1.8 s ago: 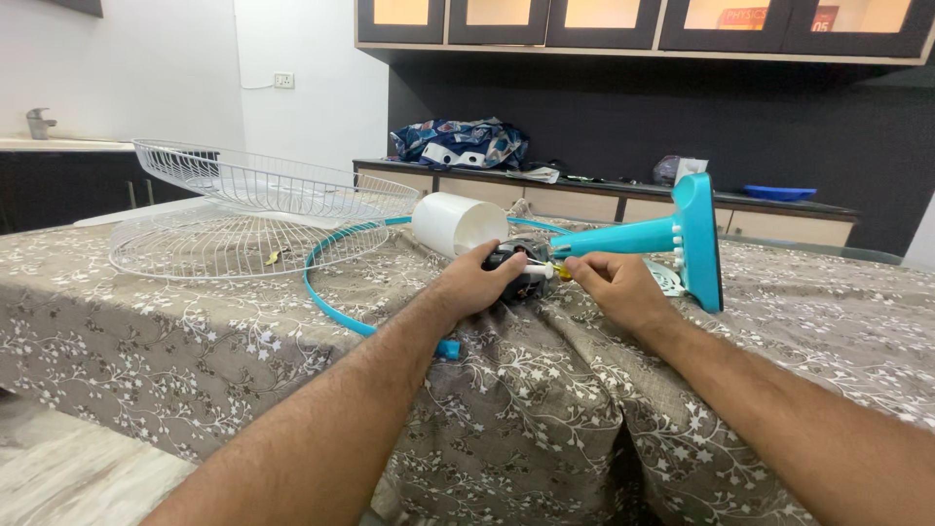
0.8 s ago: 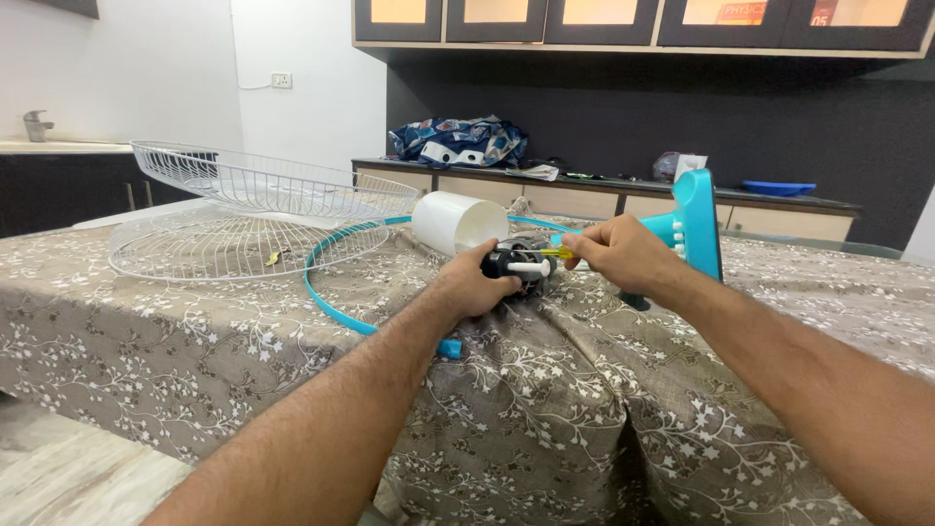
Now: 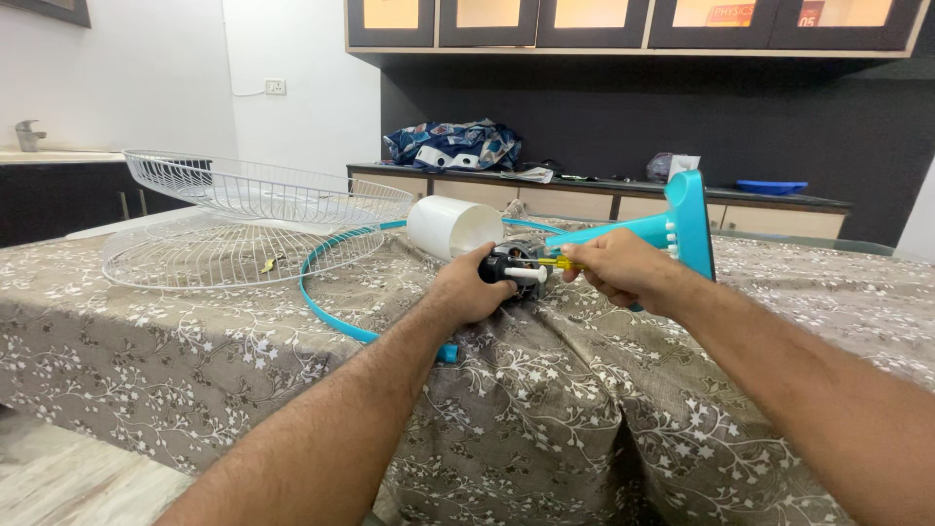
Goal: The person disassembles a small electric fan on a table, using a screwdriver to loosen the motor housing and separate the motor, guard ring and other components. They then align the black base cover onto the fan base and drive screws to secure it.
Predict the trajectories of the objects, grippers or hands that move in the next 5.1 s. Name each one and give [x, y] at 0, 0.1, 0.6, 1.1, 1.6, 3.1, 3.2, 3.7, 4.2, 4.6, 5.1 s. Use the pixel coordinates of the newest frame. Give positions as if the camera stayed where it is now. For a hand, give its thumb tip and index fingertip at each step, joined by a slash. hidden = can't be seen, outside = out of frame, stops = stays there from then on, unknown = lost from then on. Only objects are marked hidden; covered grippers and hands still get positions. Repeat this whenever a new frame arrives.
yellow-handled screwdriver: [558, 263] [558, 262] [557, 259] [560, 267] [550, 255] [544, 256] [539, 255] [547, 261] stops
right hand: [569, 251]/[571, 282] [569, 250]/[571, 281] [567, 245]/[571, 279] [544, 278]/[562, 273] [554, 250]/[561, 275] [542, 264]/[570, 262] [540, 250]/[589, 274] [548, 245]/[571, 291] [541, 246]/[562, 294] [542, 227]/[565, 283] [537, 246]/[566, 295]

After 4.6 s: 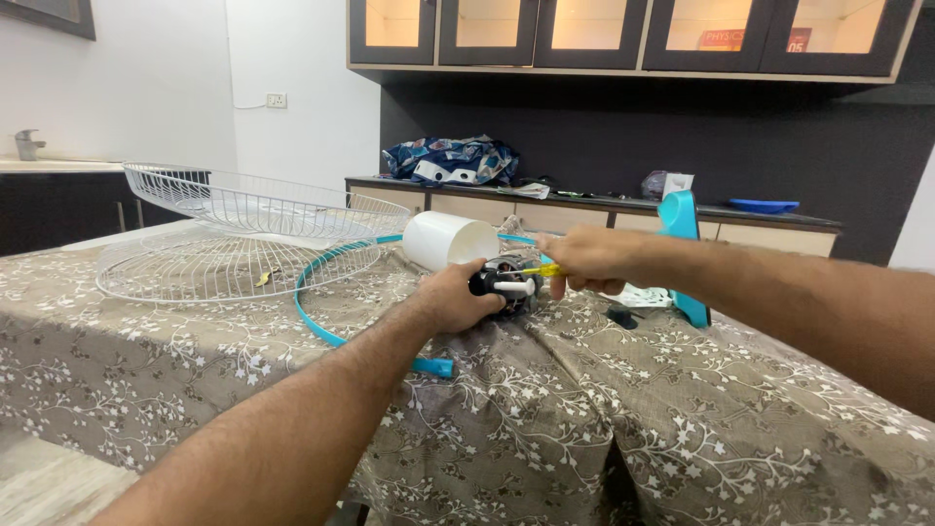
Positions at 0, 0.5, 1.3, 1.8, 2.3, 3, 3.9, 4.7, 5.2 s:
yellow-handled screwdriver: [545, 270] [542, 276] [542, 269] [528, 282] [527, 274] [518, 264] [505, 271] [505, 271] [523, 267]
black fan motor with white knob: [504, 283] [503, 285] [501, 284] [483, 288] stops
left hand: [500, 306]/[482, 263] [499, 306]/[479, 261] [498, 305]/[482, 266] [476, 302]/[459, 258] stops
right hand: [538, 244]/[560, 299] [533, 262]/[562, 311] [537, 250]/[557, 290] [512, 271]/[533, 308] [514, 251]/[537, 298] [506, 278]/[534, 272] [505, 267]/[536, 293] [501, 275]/[537, 296] [508, 282]/[523, 279]

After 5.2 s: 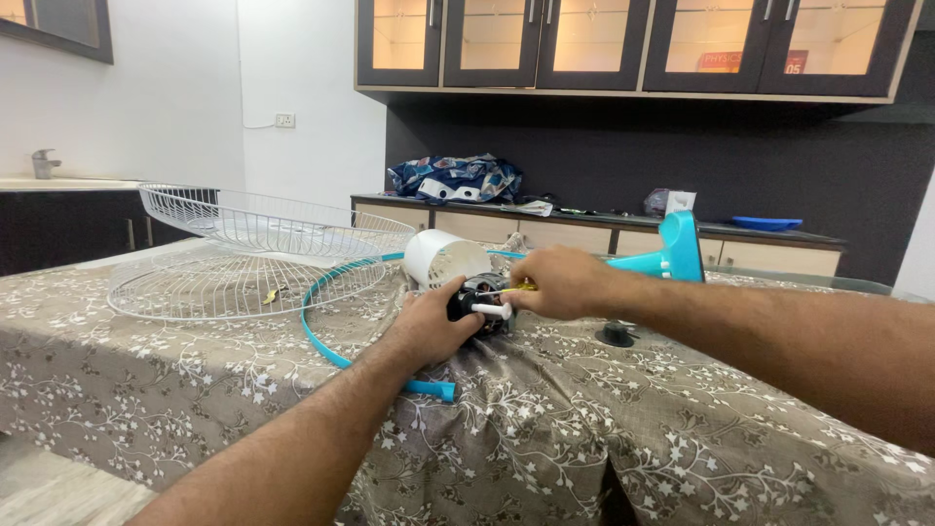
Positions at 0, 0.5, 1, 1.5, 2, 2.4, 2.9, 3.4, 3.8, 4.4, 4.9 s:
yellow-handled screwdriver: [523, 286] [527, 294] [524, 291] [514, 297] [525, 333] [544, 310] [535, 311] [539, 309] [552, 295] [528, 307] [579, 277]
left hand: [476, 323]/[458, 279] [479, 334]/[456, 277] [467, 349]/[480, 275] [478, 351]/[481, 278] [502, 342]/[491, 274] [502, 337]/[485, 272] [493, 339]/[488, 274] [490, 340]/[487, 276] [489, 338]/[485, 276] [487, 344]/[492, 278] [502, 323]/[489, 275]
right hand: [509, 302]/[524, 299] [517, 304]/[531, 302] [523, 298]/[518, 322] [521, 311]/[511, 324] [530, 342]/[532, 354] [513, 315]/[523, 316] [506, 323]/[504, 317] [513, 327]/[524, 340] [514, 330]/[561, 283] [506, 338]/[505, 298] [560, 278]/[549, 285]

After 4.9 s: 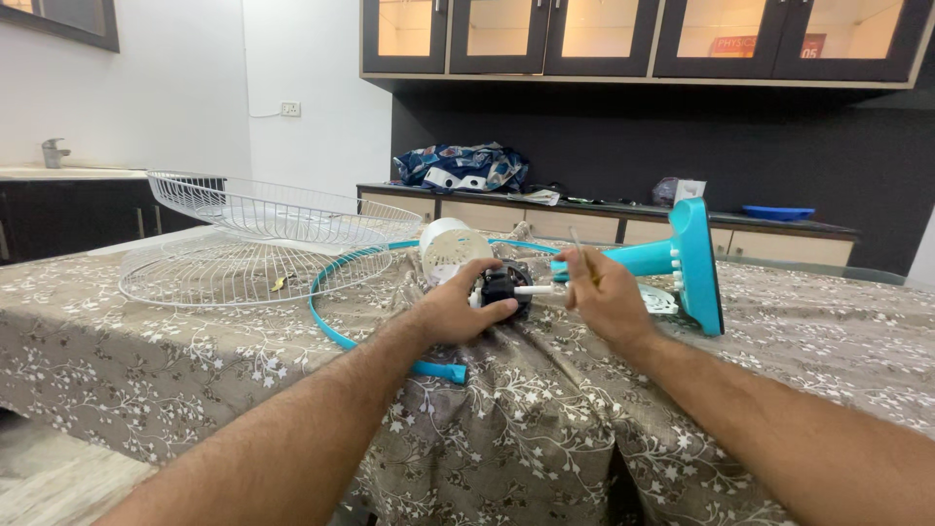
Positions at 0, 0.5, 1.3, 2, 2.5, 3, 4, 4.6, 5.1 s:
yellow-handled screwdriver: [589, 263] [557, 247] [561, 238] [513, 220] [522, 246] [566, 241] [540, 301] [524, 314] [539, 293]
left hand: [511, 308]/[497, 261] [514, 301]/[500, 264] [515, 325]/[494, 261] [514, 327]/[498, 262] [512, 323]/[497, 262] [518, 326]/[500, 262] [520, 325]/[499, 263] [512, 319]/[495, 263] [509, 322]/[495, 264]
right hand: [570, 263]/[558, 271] [563, 249]/[551, 236] [563, 231]/[555, 238] [507, 223]/[507, 225] [521, 261]/[523, 256] [569, 231]/[561, 236] [528, 315]/[523, 300] [511, 311]/[512, 289] [512, 318]/[516, 300]

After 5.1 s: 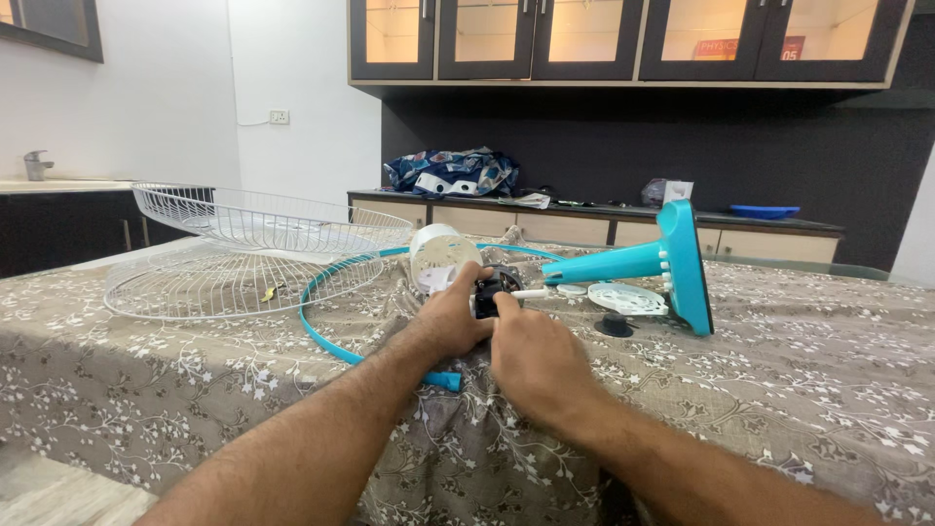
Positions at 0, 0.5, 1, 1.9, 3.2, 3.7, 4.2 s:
yellow-handled screwdriver: [528, 299] [540, 279] [496, 312] [549, 245] [527, 291] stops
right hand: [502, 325]/[506, 307] [545, 273]/[528, 278] [486, 330]/[487, 318] [534, 251]/[520, 251] [540, 288]/[533, 303] stops

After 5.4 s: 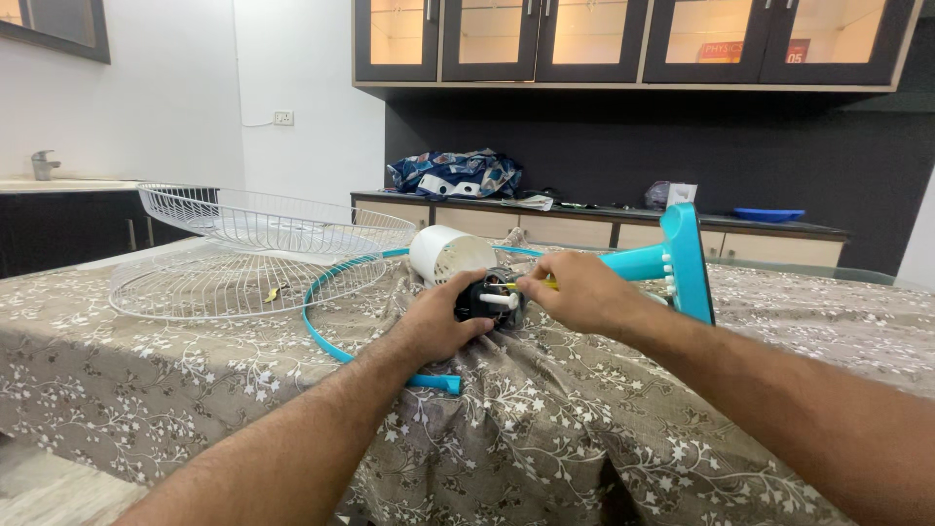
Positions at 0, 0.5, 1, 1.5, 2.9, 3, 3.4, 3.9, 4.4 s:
left hand: [490, 329]/[482, 272] [488, 332]/[482, 273] [487, 330]/[479, 273] [489, 286]/[501, 288] [490, 294]/[499, 288] [490, 297]/[501, 295] [489, 296]/[496, 292] [485, 294]/[490, 292] [482, 299]/[489, 299]
right hand: [521, 285]/[535, 288] [526, 279]/[546, 324] [515, 289]/[541, 289] [519, 266]/[526, 264] [491, 284]/[522, 283] [510, 268]/[548, 315] [522, 287]/[548, 310] [515, 281]/[547, 300] [524, 263]/[546, 314]

